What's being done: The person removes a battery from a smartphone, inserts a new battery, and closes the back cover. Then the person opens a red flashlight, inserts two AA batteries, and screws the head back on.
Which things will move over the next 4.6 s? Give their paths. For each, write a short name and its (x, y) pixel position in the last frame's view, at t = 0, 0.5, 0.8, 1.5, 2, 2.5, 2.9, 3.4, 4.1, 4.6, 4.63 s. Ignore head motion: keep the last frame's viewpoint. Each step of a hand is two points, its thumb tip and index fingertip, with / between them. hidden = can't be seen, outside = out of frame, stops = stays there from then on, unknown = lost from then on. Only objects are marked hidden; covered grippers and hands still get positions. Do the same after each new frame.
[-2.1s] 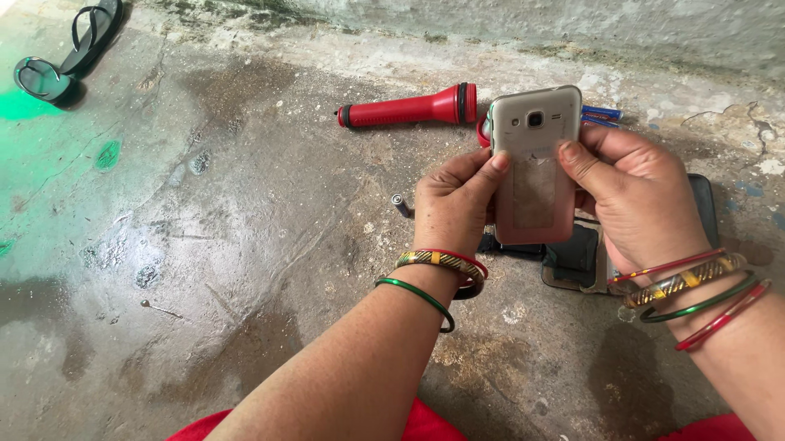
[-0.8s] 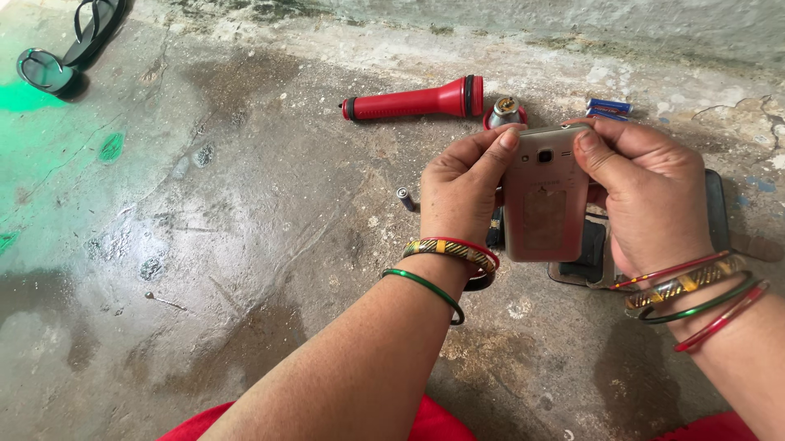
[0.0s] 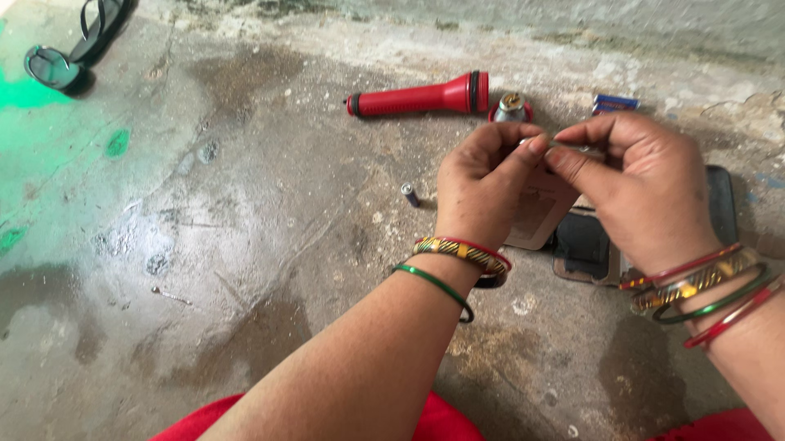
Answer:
gold Samsung smartphone: (542, 196) (538, 198) (547, 187) (525, 142) (521, 120) (529, 90) (525, 87) (528, 82) (542, 85) (499, 120) (498, 122)
left hand: (540, 142)/(541, 133) (537, 128)/(538, 115) (542, 131)/(541, 132) (485, 116)/(497, 118) (510, 126)/(502, 121) (531, 153)/(527, 146) (535, 169)/(527, 145) (535, 173)/(529, 137) (535, 178)/(538, 141) (493, 109)/(504, 106) (485, 108)/(502, 108)
right hand: (558, 156)/(559, 145) (546, 149)/(552, 139) (560, 140)/(564, 130) (558, 144)/(549, 141) (558, 157)/(552, 144) (581, 140)/(578, 122) (581, 143)/(570, 121) (572, 155)/(570, 118) (581, 149)/(566, 115) (549, 169)/(547, 141) (547, 179)/(540, 149)

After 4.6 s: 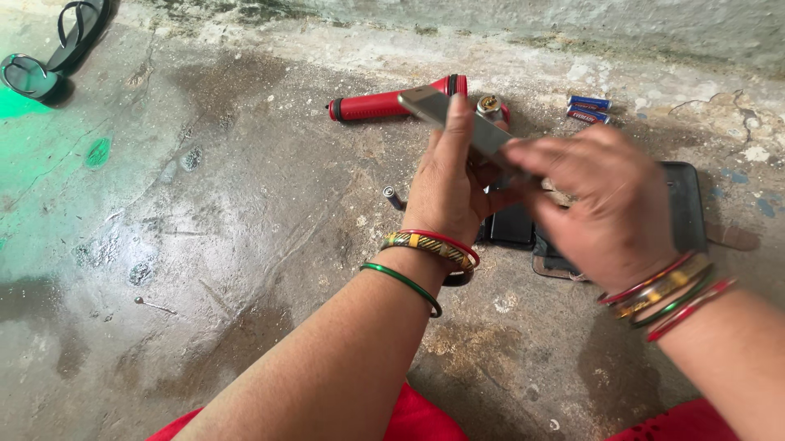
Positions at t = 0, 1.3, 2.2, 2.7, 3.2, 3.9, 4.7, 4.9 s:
gold Samsung smartphone: (472, 129) (465, 169) (523, 173) (502, 157) (474, 151) (488, 169) (488, 174) (490, 175)
left hand: (459, 115)/(477, 115) (415, 112)/(426, 116) (480, 162)/(476, 161) (470, 165)/(470, 159) (453, 147)/(459, 156) (473, 146)/(469, 146) (441, 146)/(436, 143) (451, 137)/(443, 130)
right hand: (520, 183)/(512, 154) (506, 209)/(484, 201) (582, 142)/(578, 124) (514, 180)/(503, 146) (512, 190)/(503, 131) (513, 202)/(513, 123) (488, 228)/(505, 143) (492, 226)/(509, 142)

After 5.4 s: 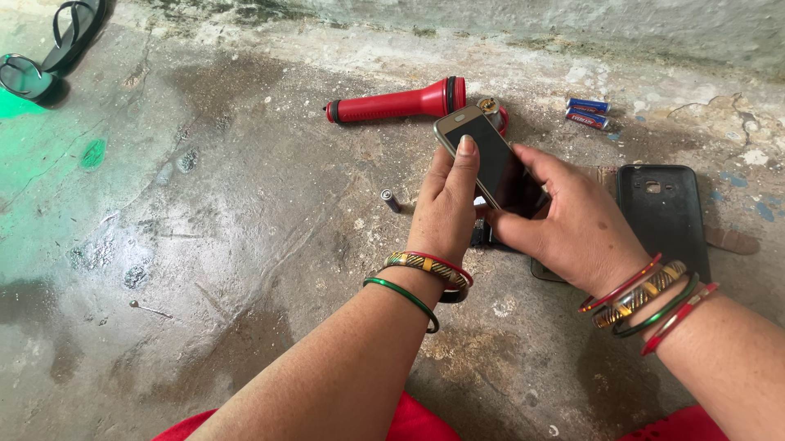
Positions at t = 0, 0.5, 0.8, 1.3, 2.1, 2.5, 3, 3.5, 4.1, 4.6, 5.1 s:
gold Samsung smartphone: (493, 167) (491, 183) (486, 183) (519, 174) (477, 142) (498, 153) (524, 161) (575, 138) (628, 183) (611, 190) (617, 192)
left hand: (466, 139)/(482, 129) (417, 137)/(445, 128) (438, 163)/(427, 138) (514, 196)/(509, 177) (459, 145)/(451, 121) (480, 155)/(469, 125) (482, 141)/(493, 147) (517, 184)/(502, 161) (576, 241)/(535, 215) (570, 218)/(530, 217) (566, 213)/(540, 223)
right hand: (500, 222)/(510, 154) (495, 228)/(501, 163) (501, 223)/(547, 120) (561, 149)/(574, 109) (516, 180)/(512, 135) (529, 169)/(522, 118) (540, 186)/(539, 146) (601, 164)/(601, 122) (647, 200)/(658, 164) (633, 206)/(639, 176) (637, 204)/(635, 177)

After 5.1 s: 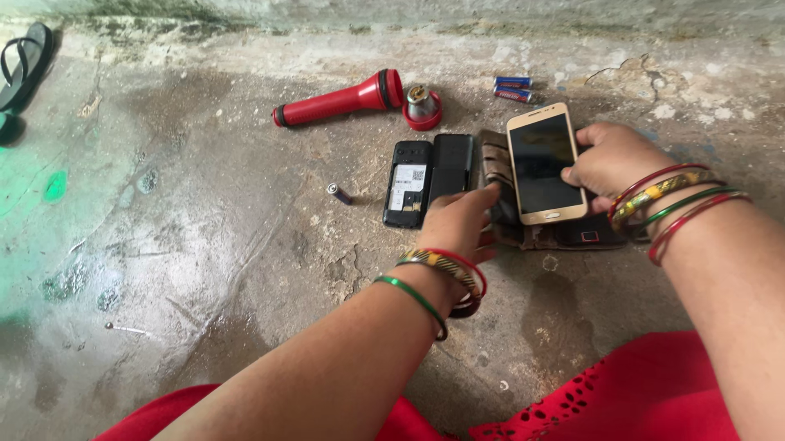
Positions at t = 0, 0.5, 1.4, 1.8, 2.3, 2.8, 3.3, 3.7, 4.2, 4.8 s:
gold Samsung smartphone: (546, 164) (527, 165) (502, 187) (519, 176) (513, 169) (517, 188) (523, 189) (514, 180) (535, 190) (606, 101)
brown and black flip wallet case: (542, 196) (488, 198) (482, 202) (482, 202) (479, 202) (479, 200) (481, 196) (473, 176) (491, 182) (498, 193)
left hand: (493, 187)/(479, 200) (440, 201)/(421, 181) (476, 186)/(464, 170) (484, 186)/(489, 180) (480, 209)/(481, 184) (477, 211)/(478, 187) (479, 194)/(469, 165) (480, 181)/(453, 162) (483, 210)/(480, 229) (467, 233)/(460, 225)
right hand: (562, 173)/(561, 149) (547, 178)/(552, 154) (514, 146)/(506, 117) (539, 150)/(557, 101) (533, 155)/(527, 106) (534, 173)/(528, 129) (545, 170)/(544, 130) (540, 165)/(553, 125) (564, 168)/(555, 140) (644, 90)/(666, 46)

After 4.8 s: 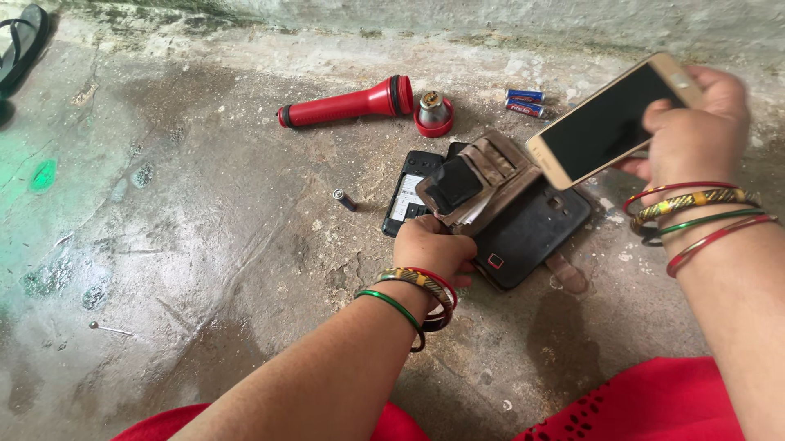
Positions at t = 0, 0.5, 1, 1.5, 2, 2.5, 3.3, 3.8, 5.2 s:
gold Samsung smartphone: (616, 120) (609, 126) (539, 190) (526, 205) (524, 214) (513, 210) (514, 217) (513, 229) (521, 204)
brown and black flip wallet case: (505, 208) (509, 216) (501, 214) (500, 215) (514, 229) (505, 213) (493, 202) stops
left hand: (471, 247)/(464, 238) (472, 240)/(464, 235) (451, 233)/(452, 216) (457, 234)/(456, 220) (478, 224)/(475, 218) (454, 203)/(457, 206) (484, 256)/(445, 196) (446, 195)/(457, 196) (442, 184)/(452, 201)
right hand: (655, 111)/(679, 68) (648, 107)/(671, 71) (568, 159)/(562, 156) (548, 177)/(535, 161) (517, 166)/(505, 167) (550, 183)/(544, 157) (550, 187)/(549, 190) (575, 212)/(559, 194) (575, 183)/(569, 199)

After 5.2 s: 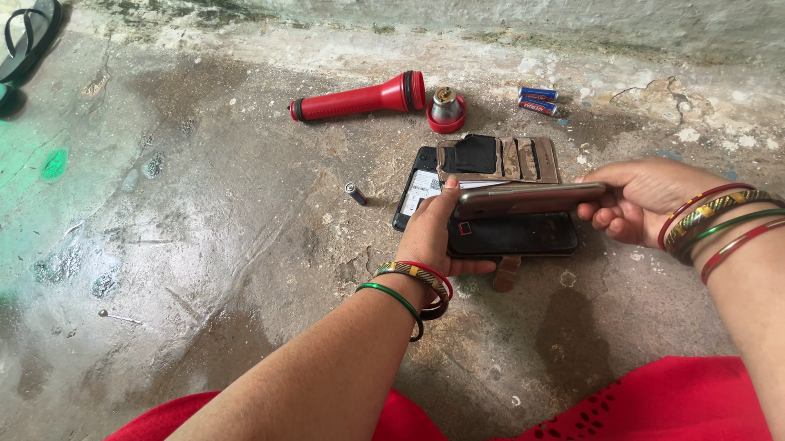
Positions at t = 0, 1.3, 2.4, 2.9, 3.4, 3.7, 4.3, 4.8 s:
gold Samsung smartphone: (530, 198) (535, 193) (542, 171) (535, 161) (514, 124) (502, 164) (478, 197) (472, 193)
brown and black flip wallet case: (505, 194) (495, 198) (503, 225) (491, 221) (439, 183) (450, 227) (443, 228) (433, 222)
left hand: (452, 177)/(461, 194) (496, 208)/(483, 204) (480, 228)/(477, 209) (461, 154)/(499, 163) (383, 122)/(418, 114) (391, 176)/(429, 175) (395, 173)/(424, 181) (383, 174)/(410, 173)
right hand: (586, 178)/(579, 194) (572, 222)/(553, 203) (565, 184)/(567, 184) (559, 175)/(557, 175) (543, 151)/(534, 127) (526, 188)/(517, 152) (500, 212)/(499, 184) (500, 215)/(517, 196)

